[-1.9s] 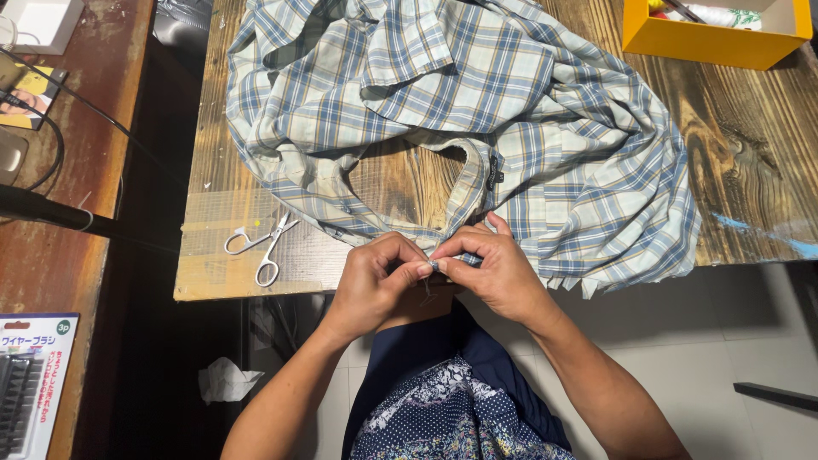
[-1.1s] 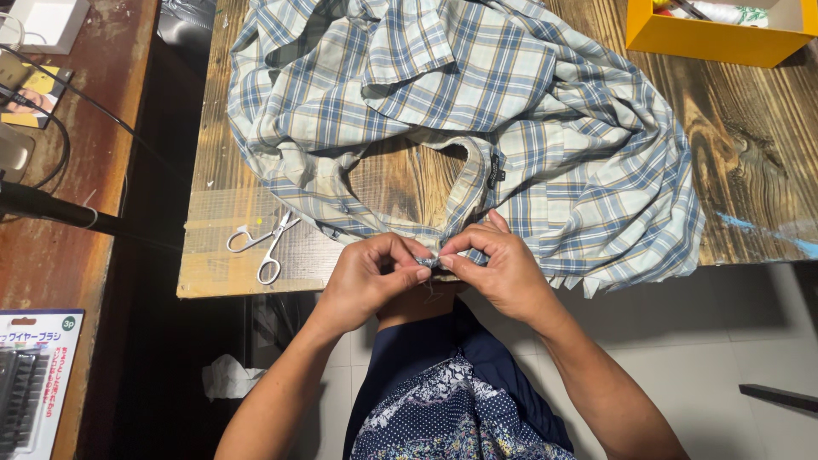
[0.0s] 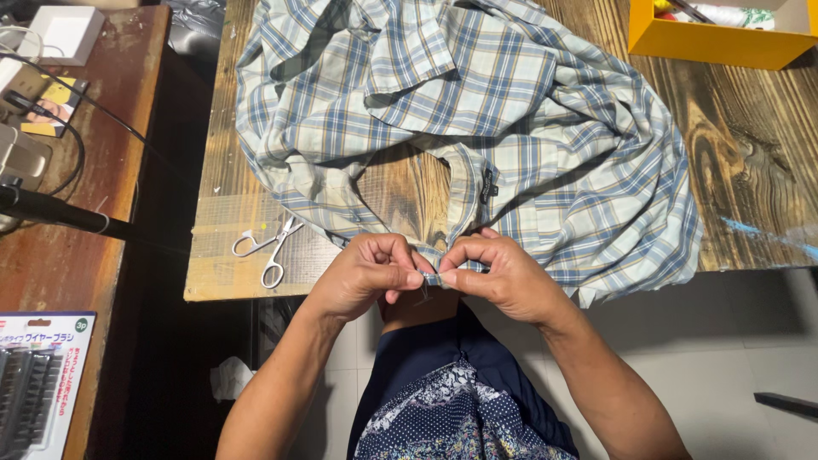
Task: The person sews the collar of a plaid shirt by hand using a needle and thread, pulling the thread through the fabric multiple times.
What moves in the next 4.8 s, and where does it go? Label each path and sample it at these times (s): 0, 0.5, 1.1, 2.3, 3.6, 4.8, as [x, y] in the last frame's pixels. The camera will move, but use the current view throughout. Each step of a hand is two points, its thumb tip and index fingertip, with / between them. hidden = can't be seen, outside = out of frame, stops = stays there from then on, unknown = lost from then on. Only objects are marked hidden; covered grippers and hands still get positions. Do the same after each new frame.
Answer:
blue and white plaid shirt: [472, 130] [471, 131] [466, 127] [438, 131] stops
sewing needle with thread: [424, 281] [425, 281] [425, 268] [418, 249] [419, 256] [411, 261]
left hand: [416, 277]/[404, 276] [417, 277]/[405, 276] [419, 259]/[403, 260] [409, 238]/[397, 239] [413, 246]/[403, 251] [409, 254]/[397, 257]
right hand: [445, 277]/[448, 281] [445, 281]/[446, 280] [445, 267]/[451, 263] [438, 240]/[440, 240] [441, 247]/[444, 245] [437, 252]/[443, 251]

